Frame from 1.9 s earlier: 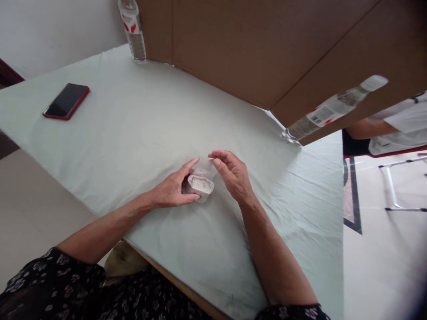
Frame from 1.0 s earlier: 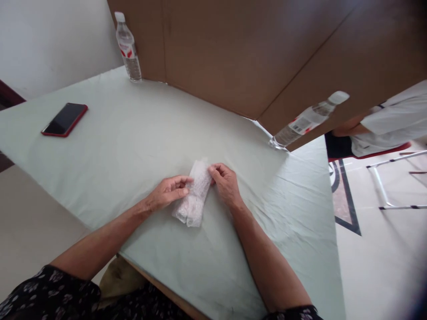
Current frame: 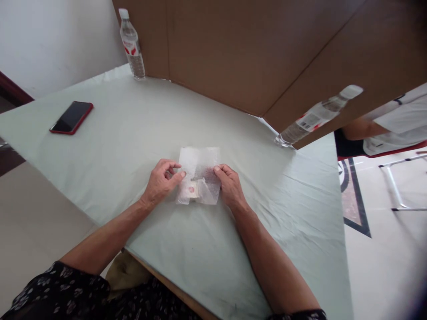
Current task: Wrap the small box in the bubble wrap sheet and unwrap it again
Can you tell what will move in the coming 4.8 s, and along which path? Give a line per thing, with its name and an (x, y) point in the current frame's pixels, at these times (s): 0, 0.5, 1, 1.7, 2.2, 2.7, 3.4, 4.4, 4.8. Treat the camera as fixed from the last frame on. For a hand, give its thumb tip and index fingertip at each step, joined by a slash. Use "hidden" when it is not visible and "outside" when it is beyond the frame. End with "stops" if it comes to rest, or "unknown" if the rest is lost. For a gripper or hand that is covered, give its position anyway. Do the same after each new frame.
bubble wrap sheet: (199, 175) (198, 174) (198, 173) (196, 183) (193, 187) (193, 183) (191, 180) (192, 184) (192, 184)
small cream box with red logo: (193, 191) (194, 185) (194, 185) (194, 185) (193, 186) (253, 188) (254, 188) (250, 186) (194, 182)
left hand: (185, 175)/(182, 170) (171, 171)/(168, 176) (177, 176)/(183, 167) (178, 178)/(176, 181) (180, 201)/(181, 175) (178, 193)/(180, 168) (177, 194)/(179, 169) (184, 200)/(189, 171) (183, 200)/(189, 167)
right hand: (214, 167)/(213, 174) (219, 166)/(219, 172) (215, 169)/(215, 164) (203, 233)/(194, 231) (195, 195)/(193, 173) (250, 192)/(259, 176) (190, 202)/(195, 172) (248, 191)/(253, 180) (197, 188)/(194, 172)

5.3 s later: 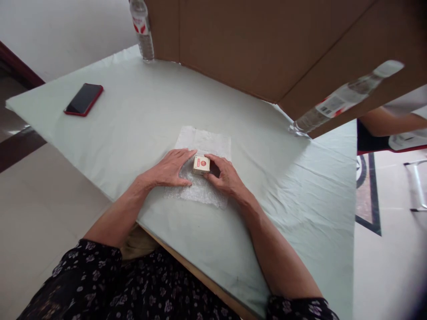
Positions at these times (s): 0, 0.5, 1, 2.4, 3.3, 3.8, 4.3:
bubble wrap sheet: (200, 167) (200, 167) (200, 163) (207, 156) stops
left hand: (190, 184)/(198, 152) (189, 174)/(196, 152) (190, 170)/(197, 159) (200, 168)/(194, 171) (202, 168)/(196, 167) (199, 167)/(200, 159) (185, 163)/(186, 159)
right hand: (205, 174)/(202, 156) (212, 200)/(206, 184) (211, 194)/(206, 195) (212, 166)/(213, 168) (217, 162)/(218, 165) (204, 175)/(199, 175) (202, 175)/(196, 171)

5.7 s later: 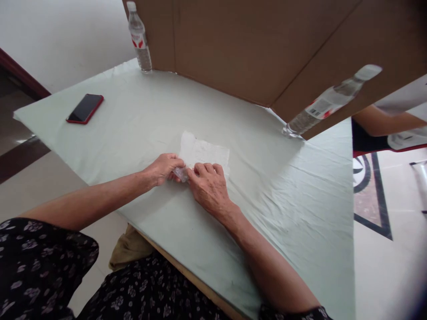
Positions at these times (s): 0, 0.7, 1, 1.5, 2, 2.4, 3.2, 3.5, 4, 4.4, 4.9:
bubble wrap sheet: (202, 159) (206, 159) (210, 166) (207, 167) (204, 160) (198, 159) (198, 163) (199, 161) (197, 161) (199, 158) (196, 174)
left hand: (185, 166)/(182, 164) (192, 173)/(198, 170) (192, 173)/(200, 171) (194, 175)/(199, 173) (195, 176)/(199, 173) (193, 177)/(199, 162) (193, 174)/(196, 171) (193, 175)/(197, 170) (194, 174)/(201, 170) (193, 174)/(197, 168) (193, 176)/(193, 159)
right hand: (194, 176)/(189, 173) (203, 178)/(197, 178) (223, 183)/(229, 175) (212, 172)/(230, 158) (205, 169)/(217, 151) (199, 174)/(203, 157) (210, 170)/(210, 155) (201, 159)/(205, 156) (197, 153)/(205, 157) (197, 151)/(198, 150) (196, 171)/(196, 172)

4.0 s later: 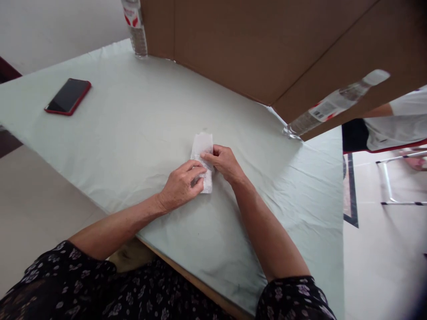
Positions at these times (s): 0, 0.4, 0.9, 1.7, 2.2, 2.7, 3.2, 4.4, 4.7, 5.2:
bubble wrap sheet: (202, 162) (205, 160) (203, 177) (203, 178) (200, 181) (199, 179) (198, 179) (199, 179) (199, 183) (198, 186)
left hand: (199, 176)/(208, 172) (198, 176)/(202, 170) (198, 178)/(198, 161) (194, 181)/(199, 170) (201, 187)/(203, 174) (198, 188)/(201, 158) (200, 188)/(202, 159) (201, 186)/(201, 160) (201, 187)/(204, 163) (202, 177)/(204, 175)
right hand: (202, 154)/(210, 157) (205, 152)/(204, 150) (205, 175)/(202, 175) (207, 182)/(201, 174) (206, 174)/(203, 177) (206, 182)/(202, 169) (203, 181)/(202, 168) (205, 176)/(207, 162) (206, 163)/(206, 163) (204, 180)/(200, 181)

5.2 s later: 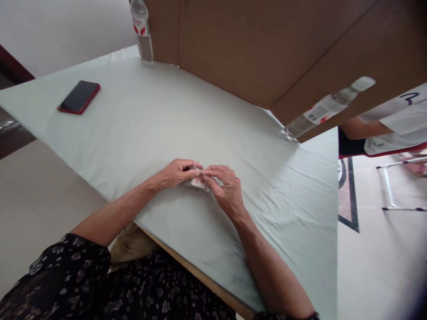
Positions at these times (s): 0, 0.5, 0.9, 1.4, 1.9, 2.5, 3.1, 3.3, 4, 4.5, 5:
bubble wrap sheet: (198, 180) (198, 178) (204, 168) (204, 167) (200, 167) (199, 166) (201, 167) (201, 167) (204, 176) (201, 169) (204, 162)
small cream box with red logo: (198, 181) (199, 179) (206, 168) (204, 167) (200, 167) (200, 166) (200, 167) (201, 173) (194, 193) (197, 184) (200, 180)
left hand: (202, 172)/(204, 171) (200, 170)/(202, 170) (192, 158)/(194, 150) (194, 175)/(197, 146) (190, 174)/(197, 149) (197, 172)/(192, 145) (200, 168)/(194, 147) (201, 175)/(197, 148) (200, 164)/(204, 169) (195, 155)/(199, 155) (199, 169)/(193, 162)
right hand: (204, 175)/(200, 176) (200, 188)/(209, 161) (202, 176)/(209, 154) (202, 180)/(214, 154) (200, 177)/(206, 155) (207, 168)/(205, 163) (206, 157)/(202, 159) (213, 148)/(209, 150) (238, 136)/(234, 139) (211, 162)/(213, 167) (215, 151)/(215, 158)

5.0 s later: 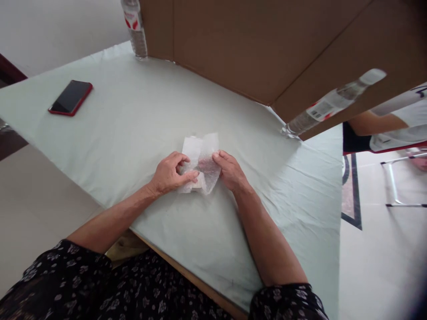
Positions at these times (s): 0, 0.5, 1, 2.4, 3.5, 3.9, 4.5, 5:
bubble wrap sheet: (201, 164) (199, 157) (194, 160) (196, 172) (194, 172) (192, 171) (195, 173) (194, 174)
small cream box with red logo: (197, 182) (257, 180) (257, 180) (257, 180) (257, 180) (257, 180) (257, 180) (253, 180)
left hand: (195, 171)/(189, 164) (168, 156)/(170, 147) (183, 164)/(189, 150) (190, 192)/(194, 158) (181, 185)/(186, 156) (171, 179)/(186, 154) (184, 197)/(190, 173) (181, 194)/(185, 167)
right hand: (211, 153)/(212, 160) (232, 148)/(232, 146) (212, 174)/(205, 165) (199, 188)/(203, 166) (210, 181)/(205, 164) (196, 187)/(200, 165) (201, 184)/(204, 164) (251, 184)/(258, 172)

